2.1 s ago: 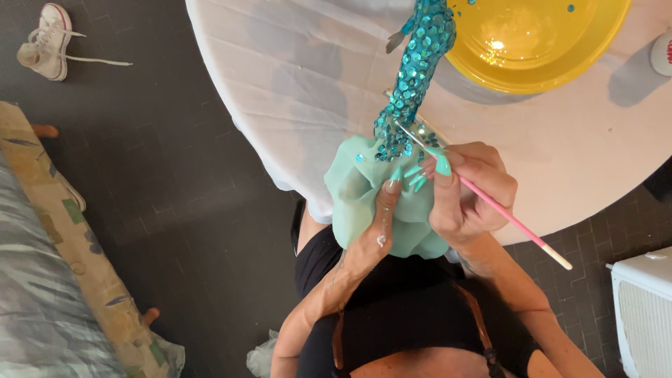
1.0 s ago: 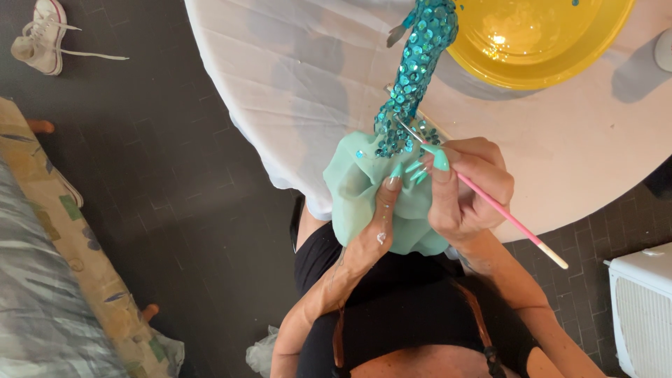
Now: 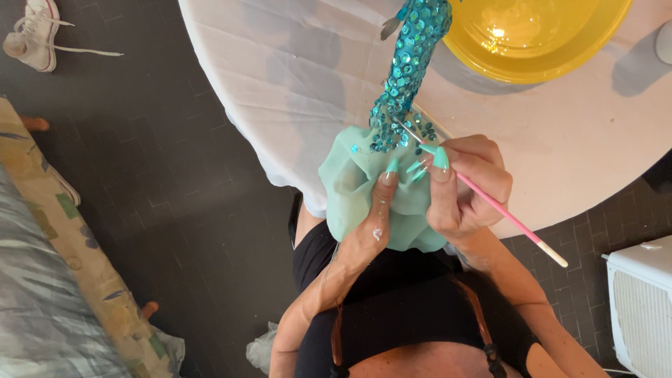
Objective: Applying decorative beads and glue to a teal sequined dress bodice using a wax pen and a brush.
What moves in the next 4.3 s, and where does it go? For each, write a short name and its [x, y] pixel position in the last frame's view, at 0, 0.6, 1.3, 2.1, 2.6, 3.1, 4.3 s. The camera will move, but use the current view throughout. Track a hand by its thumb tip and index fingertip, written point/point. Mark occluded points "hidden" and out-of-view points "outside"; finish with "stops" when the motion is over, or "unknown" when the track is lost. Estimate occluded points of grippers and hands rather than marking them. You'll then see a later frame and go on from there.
thin pink brush: [483, 194] [487, 194] [500, 191] [494, 195] [491, 193] [501, 245] [533, 184]
right hand: [437, 157]/[443, 156] [438, 156]/[445, 158] [446, 153]/[459, 159] [443, 155]/[447, 168] [438, 151]/[445, 168] [445, 239]/[440, 240] [497, 163]/[499, 158]

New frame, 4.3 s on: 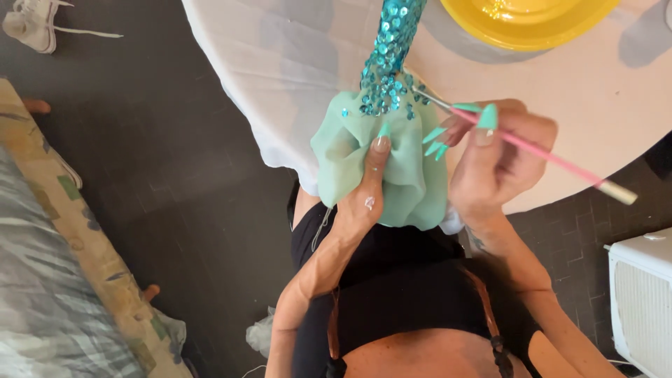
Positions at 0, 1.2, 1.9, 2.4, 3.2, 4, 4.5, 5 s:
doll in teal sequined dress with mint skirt: [383, 90] [382, 88] [382, 91] [382, 92] [382, 93] [365, 96] [366, 94] [370, 92]
thin pink brush: [522, 144] [483, 147] [502, 115] [505, 129] [505, 144] [504, 105] stops
white wax pen: [424, 88] [424, 88] [424, 88] [424, 88] [424, 88] [424, 88] [424, 88] [475, 48]
right hand: [486, 123]/[489, 119] [441, 119]/[448, 121] [457, 97]/[457, 100] [459, 104]/[462, 106] [464, 113]/[472, 122] [519, 112]/[530, 106] [458, 101]/[449, 76] outside

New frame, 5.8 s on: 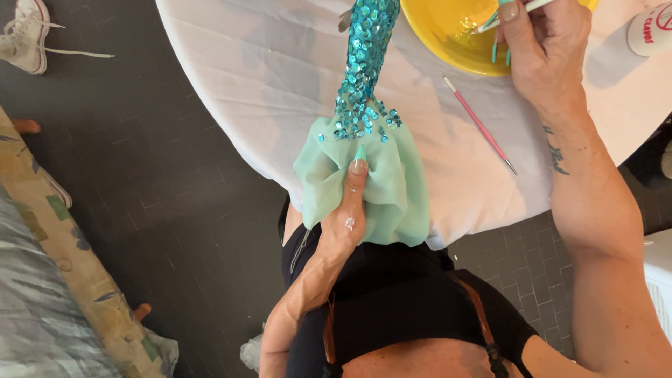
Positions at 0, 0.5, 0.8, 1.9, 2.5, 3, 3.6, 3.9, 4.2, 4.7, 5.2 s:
doll in teal sequined dress with mint skirt: [356, 113] [375, 110] stops
white wax pen: [530, 7] [559, 29] [499, 94] [446, 103] [455, 97] [529, 12] [522, 10] [519, 10] [547, 22] [451, 114] [447, 115]
left hand: [359, 159]/[367, 133] [376, 159]/[377, 130] [374, 160]/[373, 133] [377, 164]/[369, 139] [378, 163]/[372, 141] [379, 163]/[378, 138] [376, 162]/[379, 139] [379, 161]/[380, 136] [378, 160]/[378, 135] [373, 162]/[367, 138] [375, 161]/[369, 136]
right hand: [510, 0]/[516, 17] [539, 26]/[536, 29] [468, 92]/[472, 83] [414, 105]/[419, 91] [422, 97]/[422, 87] [509, 4]/[517, 13] [504, 4]/[513, 27] [497, 7]/[506, 28] [520, 22]/[522, 26] [421, 112]/[422, 102] [417, 112]/[413, 108]

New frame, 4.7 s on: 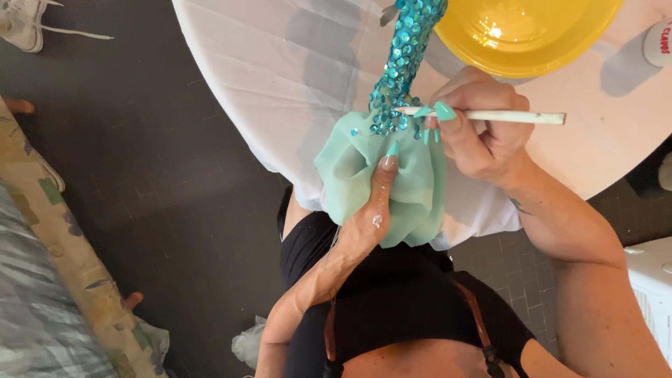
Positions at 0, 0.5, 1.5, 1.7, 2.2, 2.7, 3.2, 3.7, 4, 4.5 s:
white wax pen: [481, 114] [474, 116] [556, 12] [555, 11] [576, 31] [493, 111] [479, 122] [587, 8] [554, 13] [564, 14]
left hand: [389, 160]/[381, 135] [391, 159]/[383, 133] [392, 160]/[392, 133] [394, 159]/[394, 132] [392, 157]/[393, 131] [389, 156]/[390, 132] [390, 158]/[387, 133] [392, 156]/[399, 135] stops
right hand: [446, 111]/[447, 101] [441, 111]/[436, 107] outside/[543, 18] [536, 1]/[540, 22] [560, 21]/[560, 25] [458, 105]/[450, 103] [445, 112]/[449, 102] [562, 2]/[565, 7] [536, 3]/[537, 16] [541, 6]/[546, 17]

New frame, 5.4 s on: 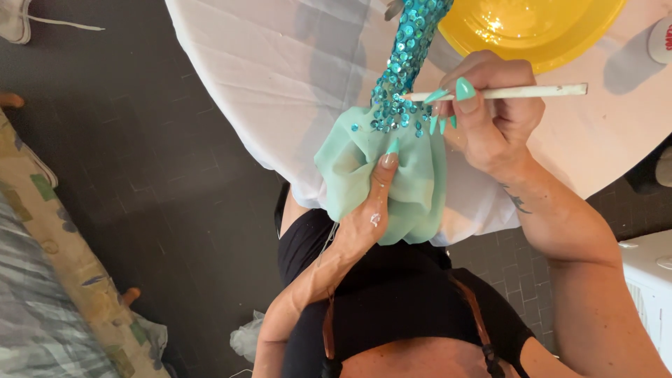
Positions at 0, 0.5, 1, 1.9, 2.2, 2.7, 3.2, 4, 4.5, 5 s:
white wax pen: [496, 93] [490, 94] [490, 98] [581, 18] [571, 19] [580, 44] [491, 111] [490, 110] [531, 101] [627, 65]
right hand: [466, 93]/[462, 87] [460, 93]/[452, 87] [460, 97]/[452, 92] [557, 9]/[561, 18] [547, 13]/[551, 20] [568, 40]/[568, 34] [459, 107]/[464, 101] [456, 107]/[460, 98] [502, 89]/[498, 89] [631, 58]/[610, 53]

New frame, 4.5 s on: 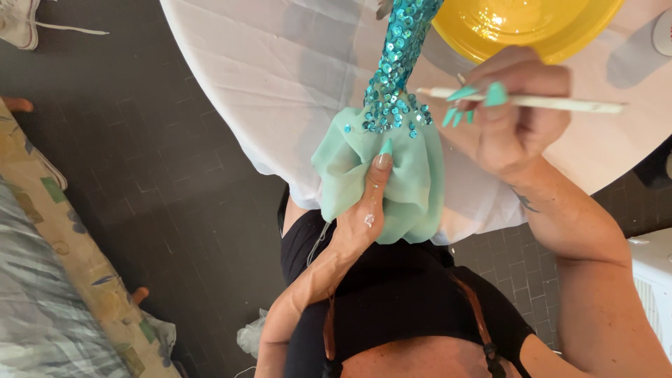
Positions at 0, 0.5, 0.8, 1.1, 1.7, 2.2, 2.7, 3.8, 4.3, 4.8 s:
white wax pen: [521, 100] [617, 61] [616, 83] [606, 108] [600, 115] [526, 106] [533, 104] stops
left hand: [386, 156]/[385, 128] [380, 158]/[381, 133] [378, 162]/[377, 135] [379, 164]/[376, 135] [379, 169]/[376, 138] [387, 167]/[387, 137] [387, 168]/[388, 137] [407, 141]/[378, 122] [406, 147]/[378, 123] [394, 153]/[371, 118]
right hand: [492, 88]/[489, 88] [624, 53]/[604, 48] [609, 79]/[609, 74] [590, 96]/[608, 90] [587, 127]/[592, 124] [546, 110]/[543, 97] [550, 116]/[555, 102] unknown

